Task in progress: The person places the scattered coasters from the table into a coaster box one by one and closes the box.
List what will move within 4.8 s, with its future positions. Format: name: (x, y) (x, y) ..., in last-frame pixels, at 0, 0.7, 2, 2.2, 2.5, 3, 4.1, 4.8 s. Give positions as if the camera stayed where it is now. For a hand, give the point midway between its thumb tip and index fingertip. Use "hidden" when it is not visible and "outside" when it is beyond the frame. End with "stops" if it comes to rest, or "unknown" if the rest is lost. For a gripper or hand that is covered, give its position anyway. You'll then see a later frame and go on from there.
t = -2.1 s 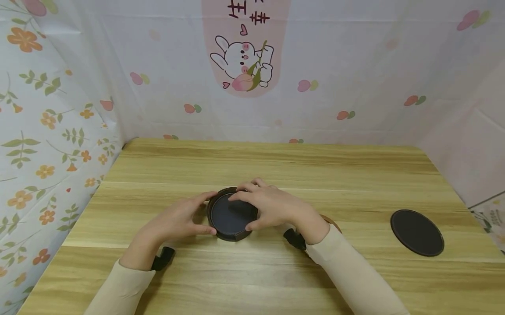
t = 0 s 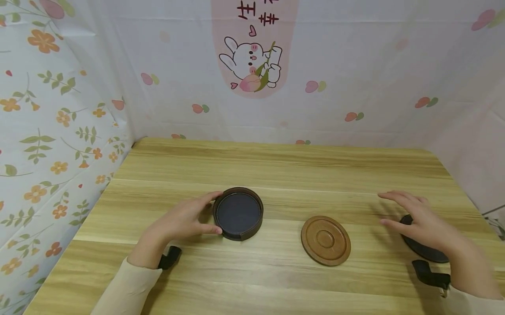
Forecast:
black round coaster: (426, 239) (425, 238) (424, 238) (424, 237) (423, 237) (413, 232) (365, 212) (334, 204)
right hand: (384, 209) (411, 222) (414, 227) (415, 227) (413, 228) (402, 225) (357, 210) (329, 204)

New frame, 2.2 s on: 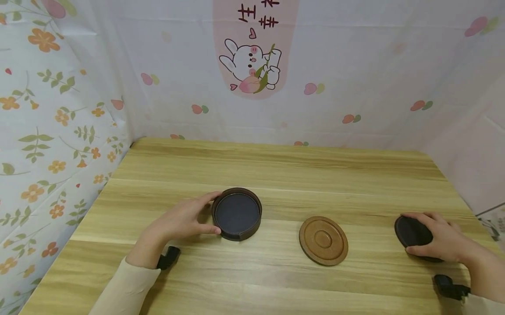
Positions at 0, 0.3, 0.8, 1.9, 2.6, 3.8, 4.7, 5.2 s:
black round coaster: (420, 237) (419, 237) (409, 232) (363, 212) (333, 204) (280, 203) (242, 209) (230, 211)
right hand: (410, 228) (409, 228) (398, 225) (354, 211) (327, 205) (275, 208) (238, 216) (228, 218)

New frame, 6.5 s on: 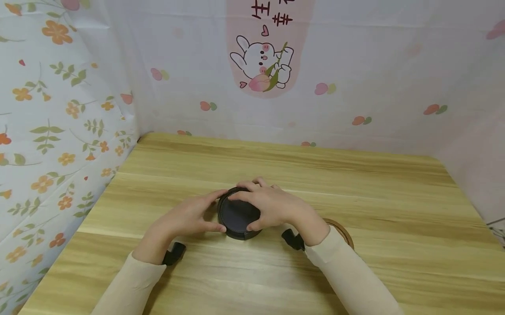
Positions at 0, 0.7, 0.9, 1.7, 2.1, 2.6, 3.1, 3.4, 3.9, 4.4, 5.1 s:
round brown wooden lid: (332, 239) (332, 239) (332, 239) (332, 239) (332, 239) (332, 241) (330, 240) (330, 240) (329, 237) (319, 233) (297, 224)
right hand: (240, 215) (277, 210) (296, 211) (334, 231) (332, 240) (330, 248) (328, 249) (328, 248) (326, 245) (316, 240) (296, 230)

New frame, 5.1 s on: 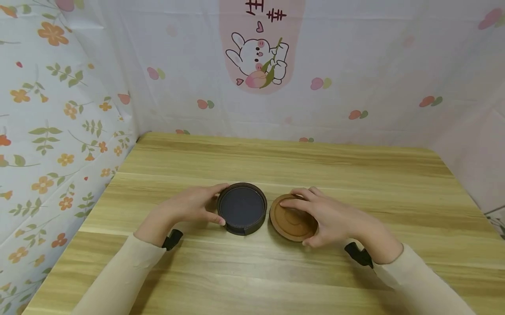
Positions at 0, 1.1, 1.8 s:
round brown wooden lid: (294, 217) (254, 204) (239, 205)
right hand: (295, 224) (255, 211) (240, 213)

